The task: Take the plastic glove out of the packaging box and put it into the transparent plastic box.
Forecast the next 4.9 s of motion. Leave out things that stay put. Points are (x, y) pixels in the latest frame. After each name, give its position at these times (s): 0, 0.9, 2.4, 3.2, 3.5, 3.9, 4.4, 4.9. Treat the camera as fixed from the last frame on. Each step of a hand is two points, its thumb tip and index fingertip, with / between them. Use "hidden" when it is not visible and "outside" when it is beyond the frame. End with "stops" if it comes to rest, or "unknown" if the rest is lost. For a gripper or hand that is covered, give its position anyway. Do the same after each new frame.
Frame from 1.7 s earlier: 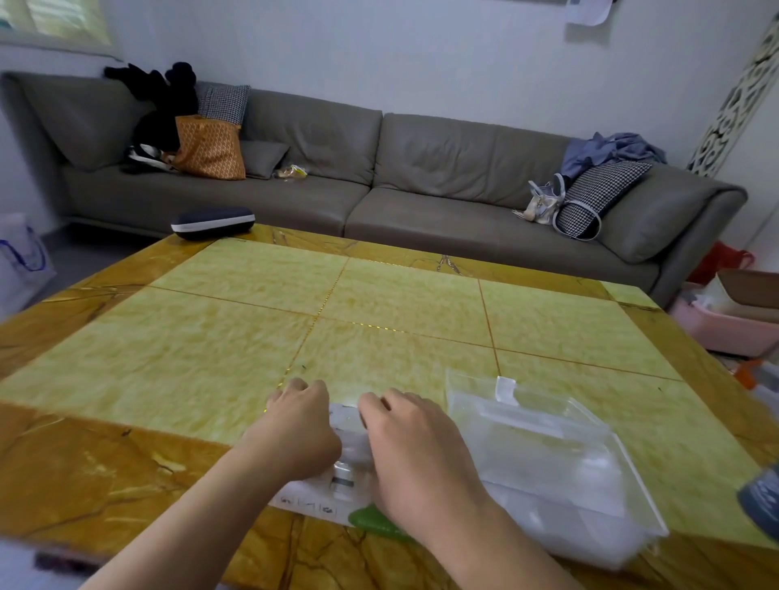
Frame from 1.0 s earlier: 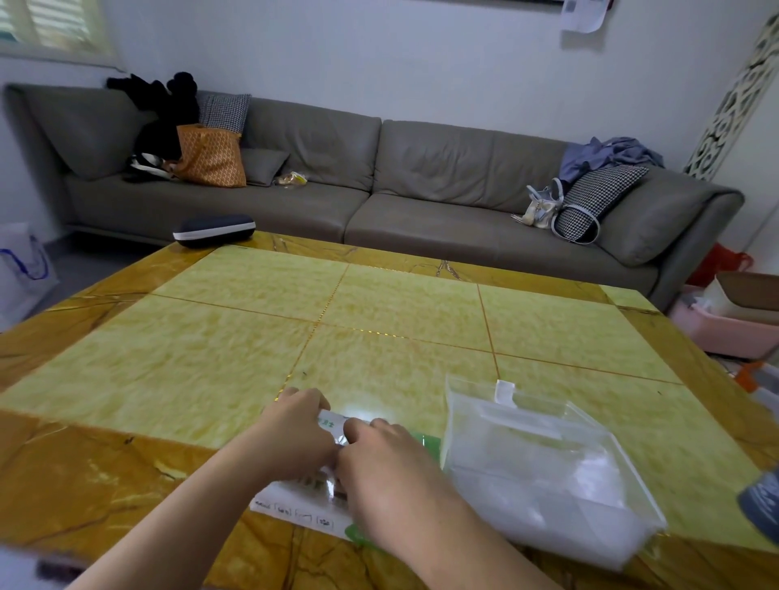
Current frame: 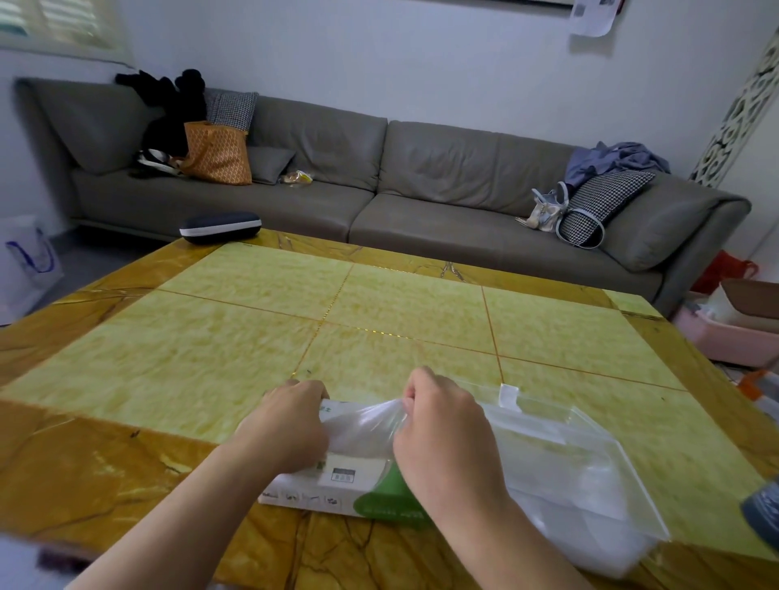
white and green glove packaging box: (347, 468) (349, 475) (359, 468) (361, 457) (340, 433) stops
clear plastic glove: (363, 428) (360, 424) (373, 375) (409, 342) (453, 358) (433, 395) (454, 406) (452, 399)
left hand: (303, 427)/(328, 403) (323, 426)/(327, 411) (380, 384)/(367, 404) (356, 413)/(356, 413) (360, 405)/(336, 382) (436, 356)/(418, 358) (421, 382)/(425, 378) (413, 375)/(415, 359)
right hand: (422, 408)/(407, 407) (390, 438)/(382, 433) (437, 365)/(431, 393) (469, 334)/(450, 353) (498, 341)/(505, 349) (473, 364)/(488, 366) (518, 355)/(504, 312) (507, 367)/(535, 371)

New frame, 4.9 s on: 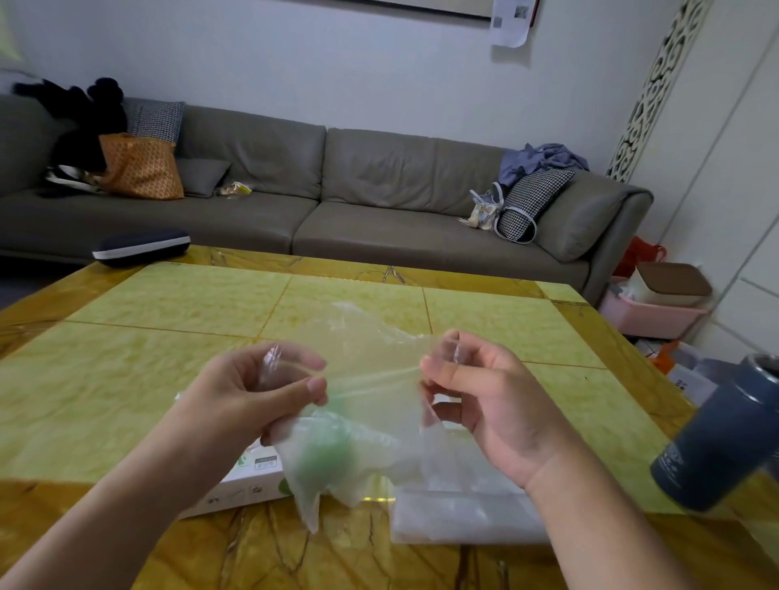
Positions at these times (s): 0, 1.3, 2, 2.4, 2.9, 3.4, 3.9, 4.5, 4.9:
clear plastic glove: (363, 408) (381, 346) (473, 352) (482, 371) (483, 444) (479, 479) (481, 481) (478, 484) (473, 495)
left hand: (321, 388)/(326, 371) (406, 465)/(427, 448) (469, 402)/(409, 285) (470, 344)/(459, 340) (437, 424)/(461, 440) (464, 467)/(471, 462) (448, 476)/(465, 467) (462, 483)/(476, 479) (456, 483)/(452, 484)
right hand: (414, 370)/(440, 370) (459, 341)/(439, 368) (554, 330)/(535, 347) (557, 356)/(539, 360) (529, 407)/(500, 414) (545, 461)/(503, 472) (552, 469)/(504, 471) (526, 459)/(501, 477) (499, 500)/(472, 483)

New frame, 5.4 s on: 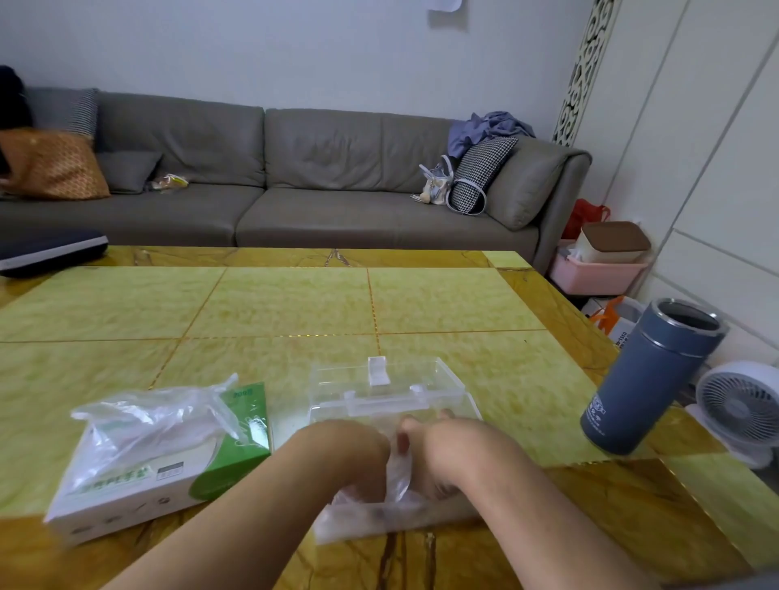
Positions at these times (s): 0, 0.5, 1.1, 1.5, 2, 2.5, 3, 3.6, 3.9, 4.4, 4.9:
clear plastic glove: (158, 421) (158, 421) (183, 413) (184, 418) (156, 334) (267, 350) (291, 360) (267, 424) (254, 407) (372, 451) (410, 458)
left hand: (370, 481)/(360, 473) (352, 474)/(374, 469) (176, 416)/(188, 389) (187, 400)/(197, 398) (136, 315)/(168, 319) (174, 330)/(281, 355) (219, 376)/(235, 350) (239, 352)/(254, 339) (218, 307)/(249, 313) (359, 385)/(376, 392) (386, 463)/(391, 456)
right hand: (424, 492)/(408, 425) (423, 472)/(406, 444) (418, 409)/(408, 427) (419, 410)/(402, 431) (411, 387)/(387, 399) (354, 361)/(350, 362) (374, 357)/(367, 358) (336, 389)/(332, 392) (337, 369)/(327, 375) (437, 401)/(399, 415) (465, 432)/(426, 443)

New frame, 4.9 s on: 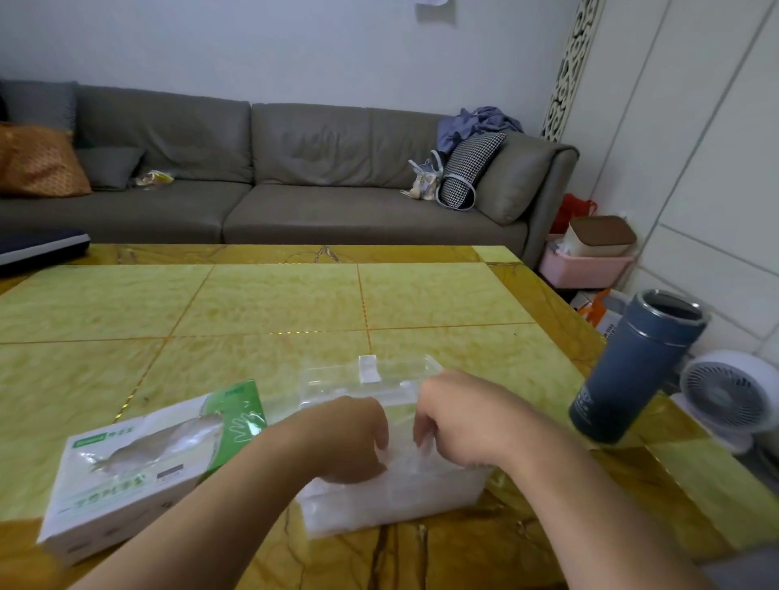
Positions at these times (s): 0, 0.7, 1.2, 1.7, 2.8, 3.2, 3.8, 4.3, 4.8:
white and green glove packaging box: (152, 466) (152, 466) (152, 466) (152, 466) (143, 478) (141, 480) (155, 475) (157, 476) (162, 474)
clear plastic glove: hidden hidden hidden hidden (197, 444) (185, 443) (202, 444) (210, 433) (207, 420)
left hand: (378, 458)/(383, 450) (377, 456)/(382, 452) (370, 465)/(367, 461) (361, 435)/(371, 431) (192, 429)/(154, 456) (184, 400)/(188, 415) (168, 433)/(163, 455) (204, 422)/(213, 432) (216, 399)/(208, 419)
right hand: (456, 425)/(417, 437) (412, 434)/(415, 450) (410, 472)/(413, 457) (421, 438)/(422, 438) (228, 480)/(208, 452) (238, 485)/(207, 441) (241, 490)/(216, 453) (243, 492)/(218, 453) (252, 485)/(230, 458)

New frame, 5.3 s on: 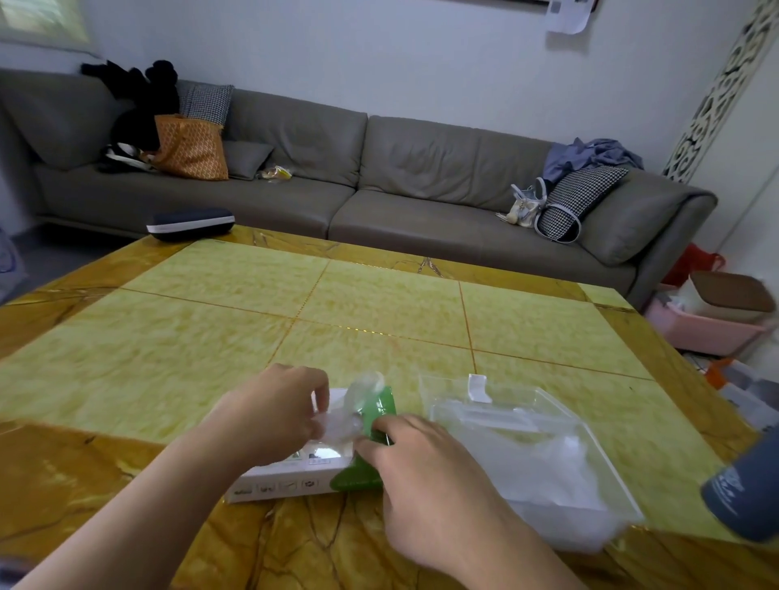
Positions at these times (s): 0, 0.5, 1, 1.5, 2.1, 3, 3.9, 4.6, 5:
clear plastic glove: (351, 411) (347, 421) (341, 397) (349, 407) (328, 389) (349, 406) (347, 404) (373, 387) (358, 384)
left hand: (325, 423)/(325, 413) (333, 402)/(340, 413) (334, 345)/(344, 350) (367, 383)/(339, 376) (317, 365)/(320, 386) (346, 440)/(314, 428) (313, 424)/(316, 431) (360, 439)/(321, 413) (357, 420)/(314, 420)
right hand: (390, 475)/(357, 429) (392, 485)/(357, 441) (394, 482)/(362, 428) (392, 500)/(334, 417) (393, 492)/(333, 424) (386, 494)/(324, 427) (387, 496)/(331, 436) (385, 491)/(322, 429) (387, 487)/(328, 441)

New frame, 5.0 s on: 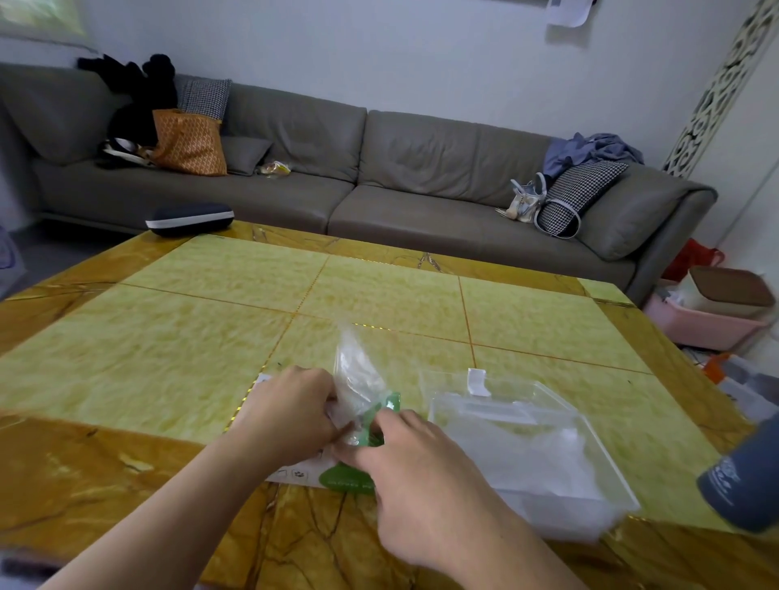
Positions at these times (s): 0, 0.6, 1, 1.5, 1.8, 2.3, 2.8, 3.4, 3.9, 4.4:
clear plastic glove: (358, 377) (354, 363) (349, 346) (372, 353) (381, 361) (388, 347) (453, 411) (478, 393) (514, 433) (534, 453)
left hand: (357, 413)/(315, 412) (357, 410)/(317, 416) (342, 384)/(317, 400) (359, 410)/(332, 413) (341, 394)/(327, 402) (346, 359)/(345, 381) (352, 375)/(351, 387) (418, 357)/(418, 353) (490, 439)/(505, 443) (495, 478)/(517, 450)
right hand: (386, 478)/(328, 433) (388, 485)/(342, 442) (390, 487)/(339, 435) (384, 490)/(335, 433) (387, 490)/(335, 436) (440, 371)/(465, 334) (515, 340)/(512, 348) (533, 393)/(537, 377) (564, 439)/(567, 445) (596, 443)/(594, 443)

